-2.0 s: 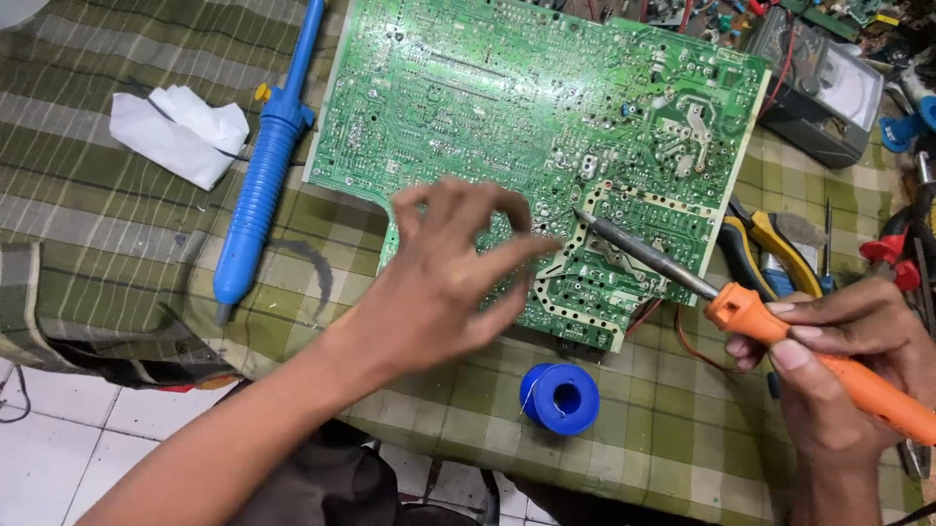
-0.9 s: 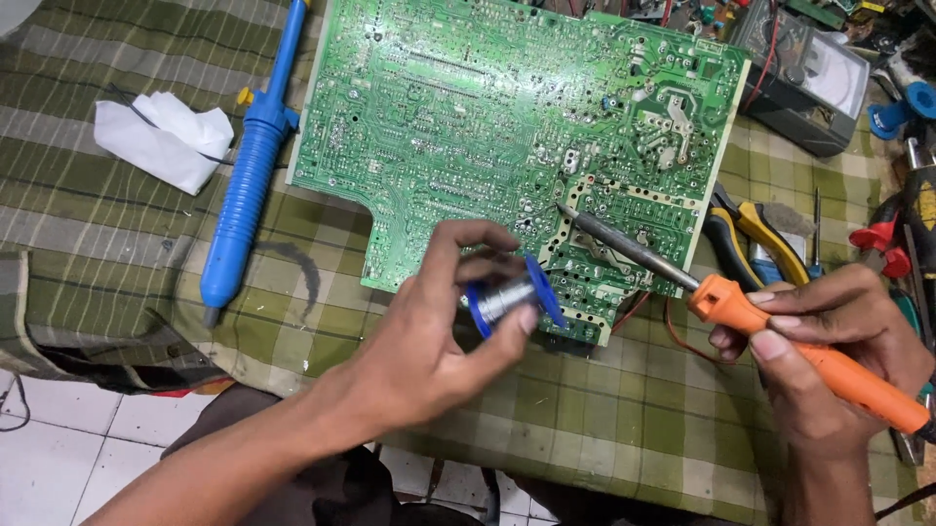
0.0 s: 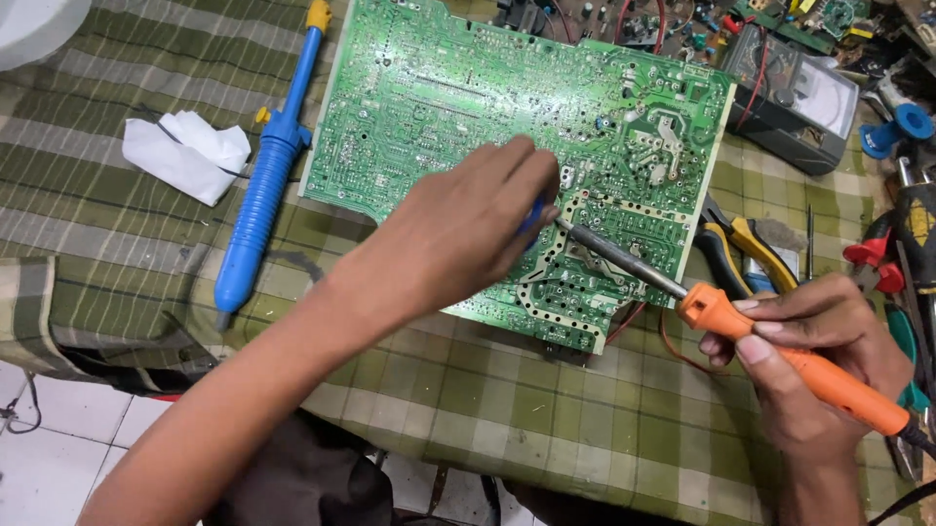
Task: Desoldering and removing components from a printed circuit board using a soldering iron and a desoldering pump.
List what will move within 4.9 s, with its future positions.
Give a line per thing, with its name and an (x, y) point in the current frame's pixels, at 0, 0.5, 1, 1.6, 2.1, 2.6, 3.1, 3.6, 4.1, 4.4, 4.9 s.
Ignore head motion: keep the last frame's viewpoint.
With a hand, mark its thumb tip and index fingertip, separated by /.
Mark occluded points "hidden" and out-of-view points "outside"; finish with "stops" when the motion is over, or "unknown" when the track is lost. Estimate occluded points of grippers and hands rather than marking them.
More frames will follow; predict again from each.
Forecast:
orange-handled soldering iron: (727, 321) (732, 299) (728, 299) (729, 299) (729, 299) (730, 303) (736, 308) (726, 305) stops
blue spool of solder wire: (532, 215) (510, 211) (509, 218) (516, 221) (458, 201) (467, 375) (459, 367) stops
left hand: (546, 210)/(537, 200) (547, 205)/(532, 185) (542, 209)/(532, 191) (546, 209)/(535, 196) (498, 196)/(481, 175) (479, 407)/(472, 364) (535, 310)/(518, 265) (513, 238)/(503, 230) (514, 239)/(503, 222) stops
right hand: (746, 333)/(770, 330) (769, 313)/(797, 322) (772, 311)/(793, 321) (769, 313)/(791, 315) (766, 315)/(791, 317) (761, 317)/(792, 323) (766, 323)/(795, 333) (768, 329)/(779, 324) (776, 338)/(764, 306) stops

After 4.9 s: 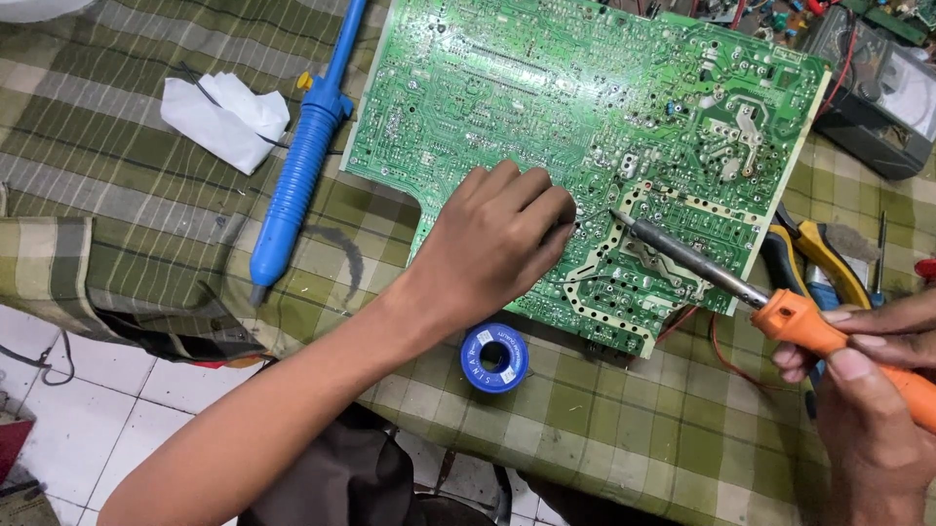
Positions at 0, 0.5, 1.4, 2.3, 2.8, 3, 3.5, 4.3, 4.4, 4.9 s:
right hand: (844, 355)/(829, 312) (844, 360)/(830, 320) (846, 358)/(830, 315) (830, 359)/(844, 359) (839, 363)/(840, 331) (838, 362)/(829, 325) (841, 362)/(834, 324) (844, 358)/(831, 325) (833, 360)/(836, 321) (839, 361)/(852, 346)

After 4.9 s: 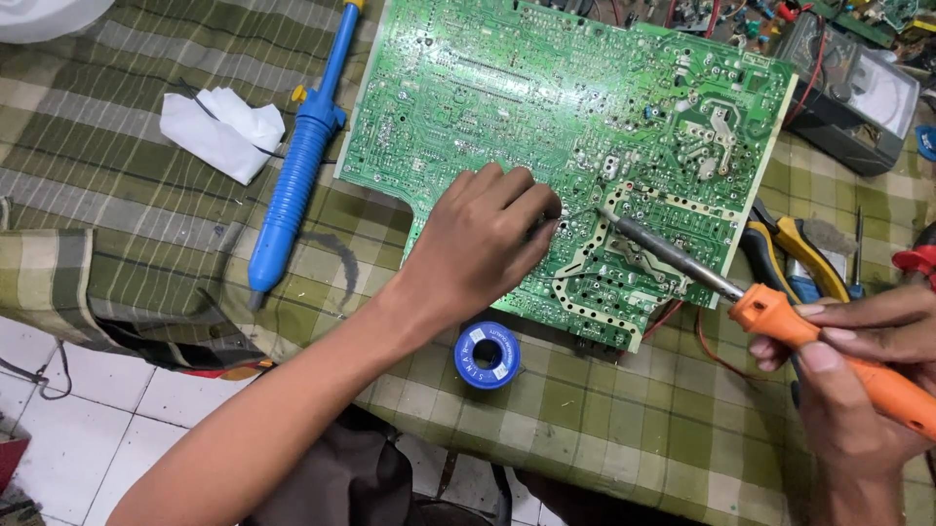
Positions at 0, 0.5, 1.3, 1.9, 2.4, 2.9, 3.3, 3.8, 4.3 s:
orange-handled soldering iron: (769, 313) (776, 318) (812, 305) (816, 301) (814, 307) (792, 311) (775, 312) (771, 315) (767, 329)
left hand: (554, 228)/(547, 208) (562, 227)/(556, 211) (557, 233)/(545, 220) (546, 247)/(545, 227) (550, 262)/(546, 249) (566, 244)/(565, 212) (563, 237)/(552, 216) stops
right hand: (815, 349)/(827, 335) (821, 350)/(835, 338) (868, 341)/(884, 337) (877, 341)/(880, 337) (871, 344)/(882, 340) (845, 340)/(872, 344) (827, 344)/(851, 339) (818, 349)/(822, 320) (795, 356)/(825, 355)

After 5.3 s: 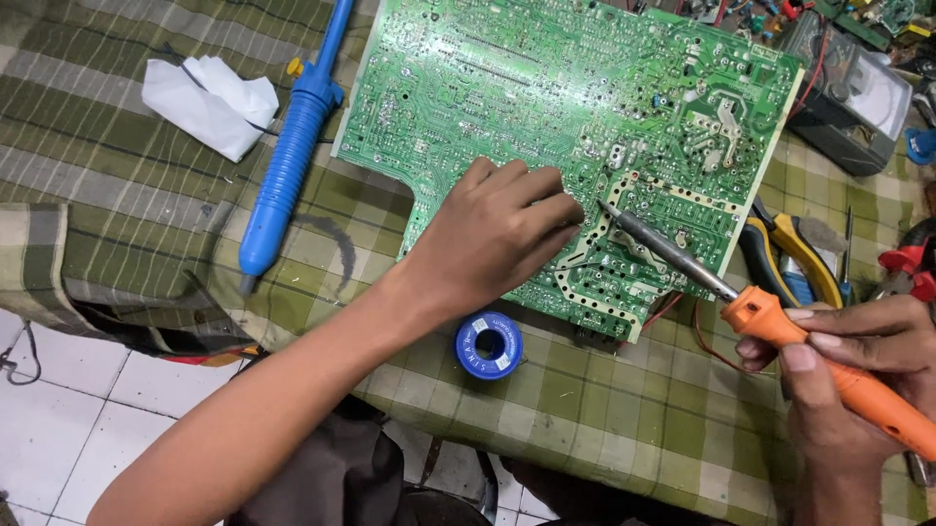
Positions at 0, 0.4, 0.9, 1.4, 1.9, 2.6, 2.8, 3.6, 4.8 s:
orange-handled soldering iron: (765, 320) (778, 313) (805, 303) (803, 305) (796, 310) (796, 333) stops
left hand: (575, 230)/(568, 212) (569, 229)/(566, 209) (559, 224)/(552, 205) (553, 224)/(548, 208) (570, 252)/(565, 240) (569, 257)/(564, 243) (566, 258)/(562, 240) (563, 253)/(559, 238) (544, 214)/(533, 199)
right hand: (796, 343)/(823, 347) (824, 352)/(828, 319) (882, 360)/(881, 332) (877, 362)/(881, 333) (874, 361)/(860, 319) (885, 372)/(885, 352) (884, 375)/(889, 355) (883, 372)/(887, 352) (885, 371)/(883, 346)

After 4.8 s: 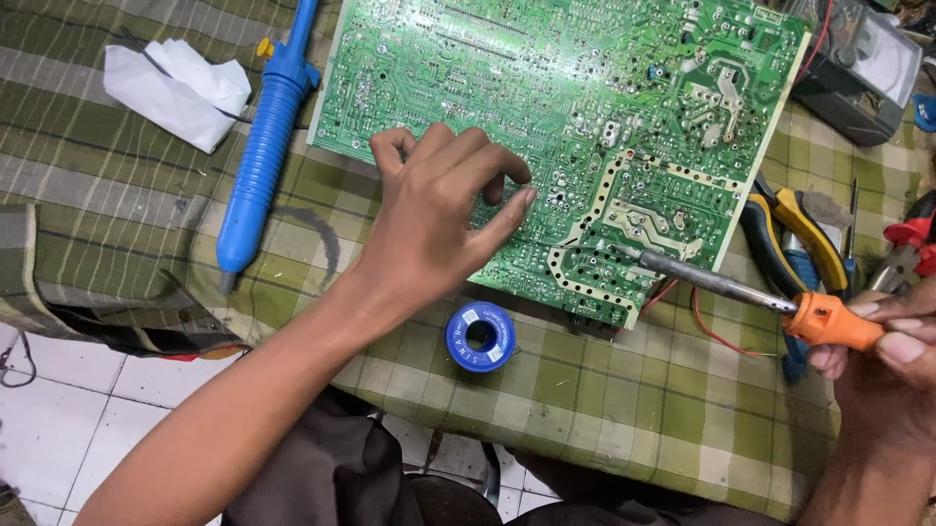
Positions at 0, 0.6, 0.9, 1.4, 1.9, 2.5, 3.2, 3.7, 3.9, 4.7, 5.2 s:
orange-handled soldering iron: (800, 313) (821, 309) (822, 312) (812, 311) (725, 341) (833, 316) (828, 348) (808, 340) stops
blue spool of solder wire: (480, 336) (480, 336) (487, 343) (586, 434) (601, 471) (562, 415) (591, 339) (607, 334) (606, 325) (610, 324) (611, 336)
left hand: (534, 199)/(523, 183) (428, 399)/(463, 269) (457, 372)/(496, 321) (626, 477)/(624, 376) (646, 519)/(641, 426) (582, 401)/(594, 360) (556, 312)/(599, 290) (572, 327)/(617, 282) (598, 340)/(620, 270) (643, 348)/(624, 268) (607, 349)/(628, 280)
right hand: (893, 350)/(892, 325) (912, 347)/(909, 331) (912, 347)/(906, 334) (785, 406)/(782, 369) (638, 424)/(666, 403) (812, 403)/(785, 383) (891, 393)/(912, 383) (885, 383)/(899, 370) (887, 385)/(902, 368) (878, 384)/(897, 372) (879, 386)/(898, 379)

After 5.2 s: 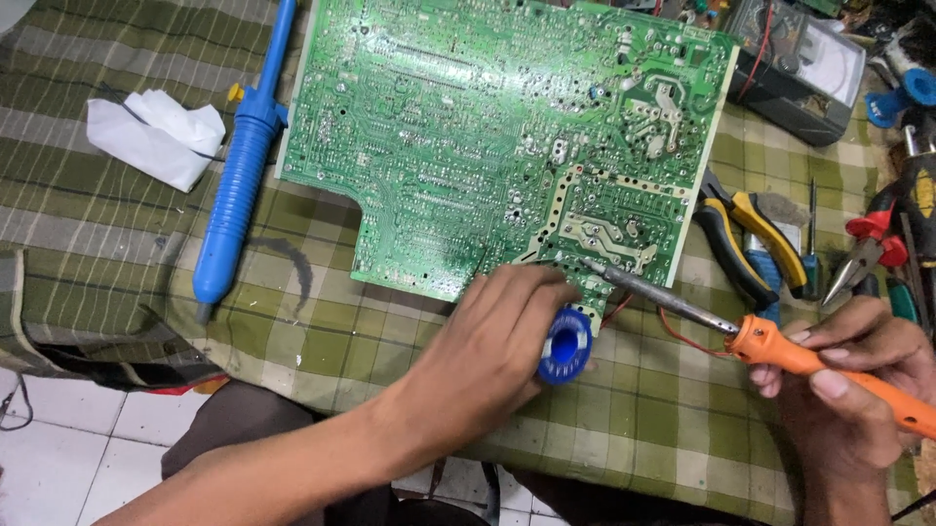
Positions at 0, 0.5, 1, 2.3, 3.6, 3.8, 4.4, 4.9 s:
orange-handled soldering iron: (760, 340) (760, 355) (755, 365) (681, 331) (747, 369) (740, 367) stops
blue spool of solder wire: (565, 345) (570, 458) (553, 480) (494, 491) (511, 344) (514, 342) stops
left hand: (562, 358)/(570, 290) (575, 471)/(588, 406) (558, 491)/(582, 435) outside/(541, 448) (485, 334)/(521, 294) (482, 324)/(524, 288) (468, 325)/(527, 286) (470, 322)/(523, 287)
right hand: (822, 378)/(840, 371) (807, 392)/(829, 390) (801, 402)/(819, 399) (624, 424)/(633, 410) (792, 407)/(801, 402) (787, 408)/(791, 398) stops

